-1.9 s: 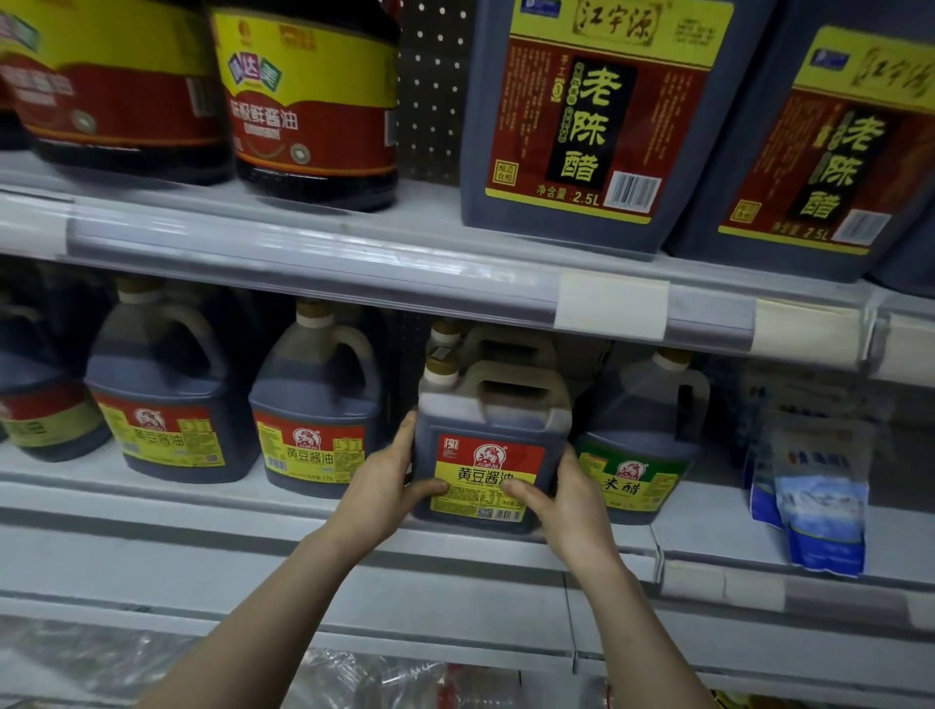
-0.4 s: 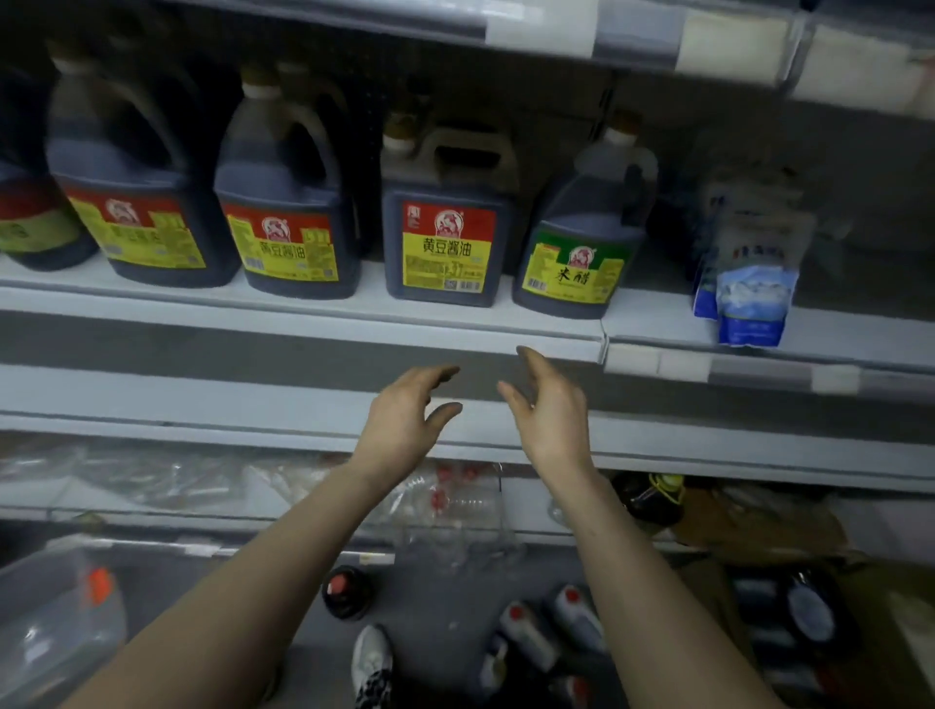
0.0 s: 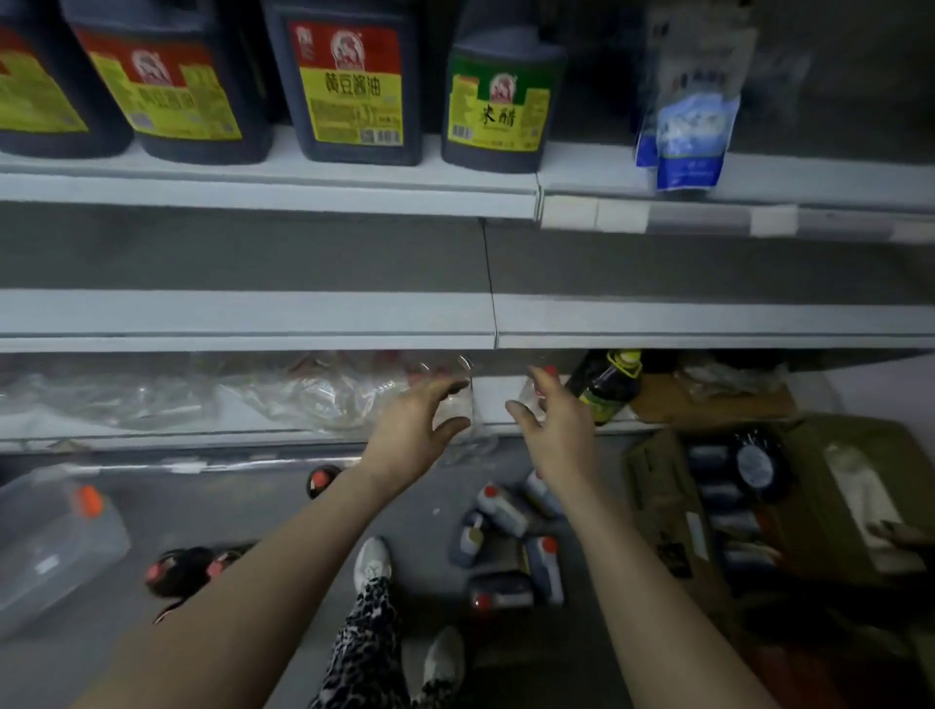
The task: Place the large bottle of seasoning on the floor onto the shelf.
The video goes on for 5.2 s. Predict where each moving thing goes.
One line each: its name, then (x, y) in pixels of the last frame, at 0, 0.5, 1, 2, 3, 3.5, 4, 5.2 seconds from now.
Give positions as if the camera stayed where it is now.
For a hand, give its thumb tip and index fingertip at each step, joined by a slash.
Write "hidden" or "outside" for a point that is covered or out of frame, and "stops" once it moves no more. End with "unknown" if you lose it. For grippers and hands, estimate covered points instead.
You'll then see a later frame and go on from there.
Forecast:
aged vinegar jug with red cap: (501, 592) (501, 592) (501, 592) (501, 601) (456, 617) (457, 630) (477, 607) (489, 561)
left hand: (464, 421)/(463, 383) (484, 542)/(485, 502) (478, 608)/(476, 555) (479, 627)/(473, 583) (434, 639)/(432, 593) (449, 605)/(448, 599) (458, 577)/(460, 579) (445, 523)/(441, 506)
right hand: (511, 406)/(530, 371) (532, 561)/(545, 527) (530, 622)/(542, 581) (510, 621)/(524, 596) (466, 641)/(480, 596) (475, 628)/(478, 624) (499, 590)/(497, 590) (529, 557)/(532, 516)

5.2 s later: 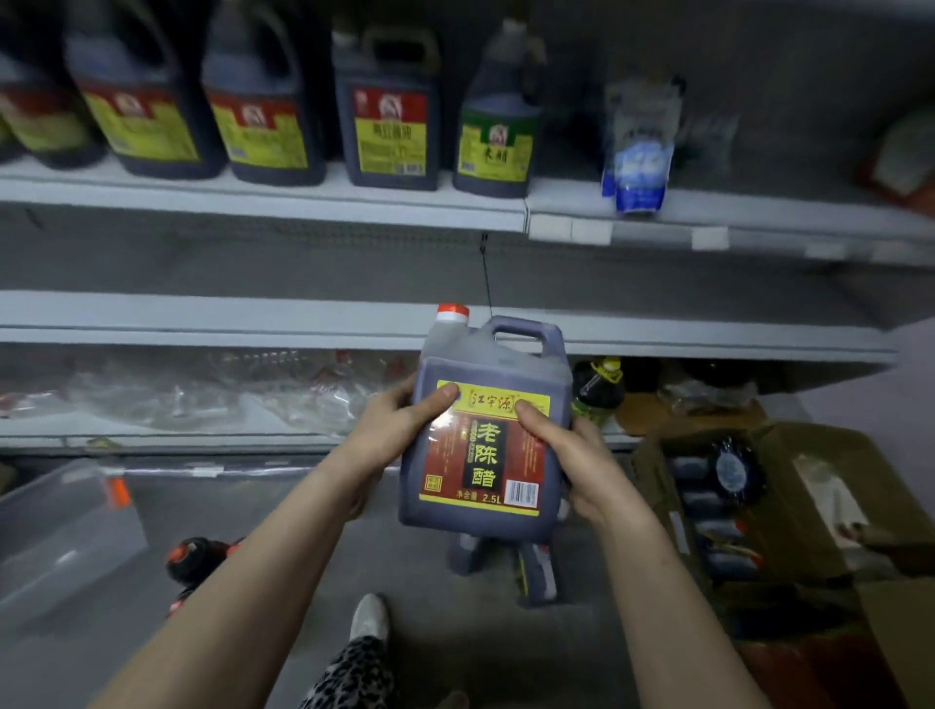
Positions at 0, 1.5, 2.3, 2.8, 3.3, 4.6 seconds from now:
aged vinegar jug with red cap: (486, 428) outside outside outside outside outside
left hand: (456, 388)/(452, 391) outside outside outside outside outside
right hand: (514, 410)/(518, 404) outside outside outside outside outside

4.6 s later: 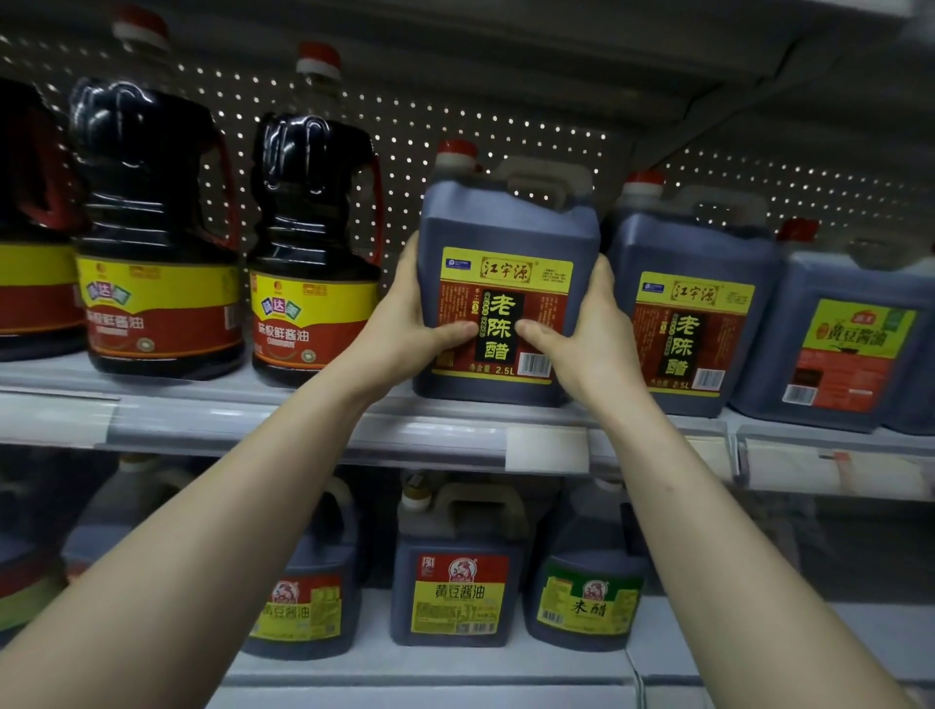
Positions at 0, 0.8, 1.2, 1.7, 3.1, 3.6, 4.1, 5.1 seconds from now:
left hand: (472, 329)/(431, 235) (613, 511)/(587, 406) outside outside outside outside outside outside
right hand: (519, 321)/(592, 252) (658, 506)/(707, 409) outside outside outside outside outside outside

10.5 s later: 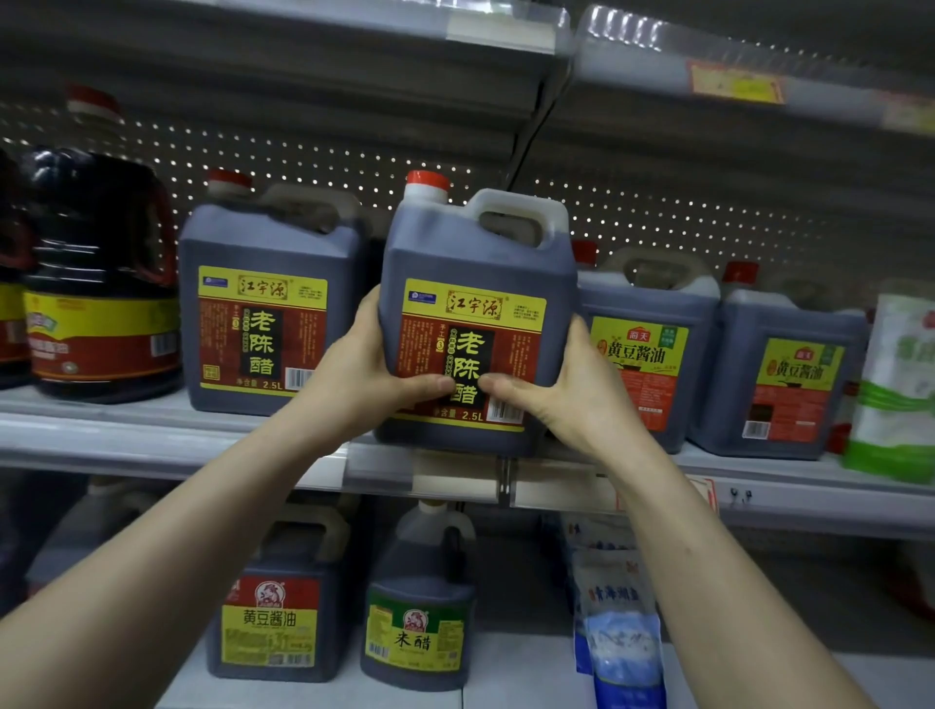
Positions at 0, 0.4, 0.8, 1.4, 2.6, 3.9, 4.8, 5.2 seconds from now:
left hand: (449, 382)/(406, 290) (449, 374)/(408, 285) (448, 368)/(407, 282) (446, 369)/(398, 287) (438, 390)/(379, 292) outside outside outside
right hand: (480, 373)/(536, 319) (476, 369)/(533, 320) (473, 366)/(531, 321) (472, 368)/(535, 330) (480, 381)/(540, 348) outside outside outside

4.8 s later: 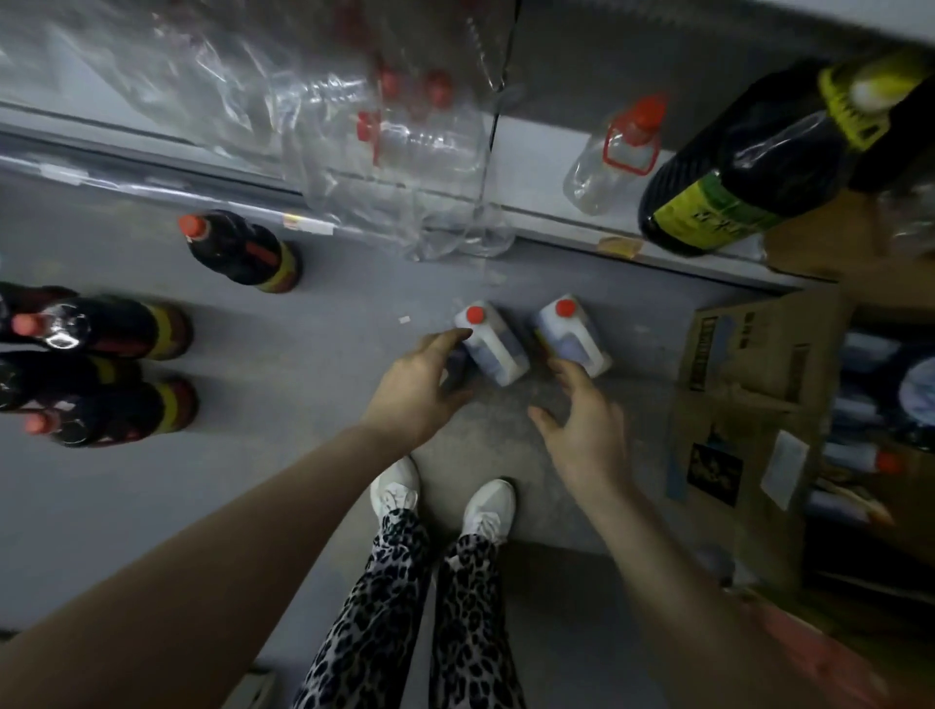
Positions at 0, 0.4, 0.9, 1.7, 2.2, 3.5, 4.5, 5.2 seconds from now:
soy sauce jug with red cap and lime-red label: (492, 344) (492, 344) (498, 346) (530, 390) (533, 395) (570, 419) hidden hidden
left hand: (471, 389)/(464, 331) (475, 354)/(470, 304) (486, 339)/(483, 303) (505, 383)/(510, 358) (496, 410)/(505, 364) (546, 384)/(528, 366) unknown
right hand: (529, 408)/(548, 361) (505, 386)/(529, 355) (503, 369)/(512, 368) (523, 431)/(564, 393) (528, 432)/(554, 401) (616, 405)/(607, 392) unknown

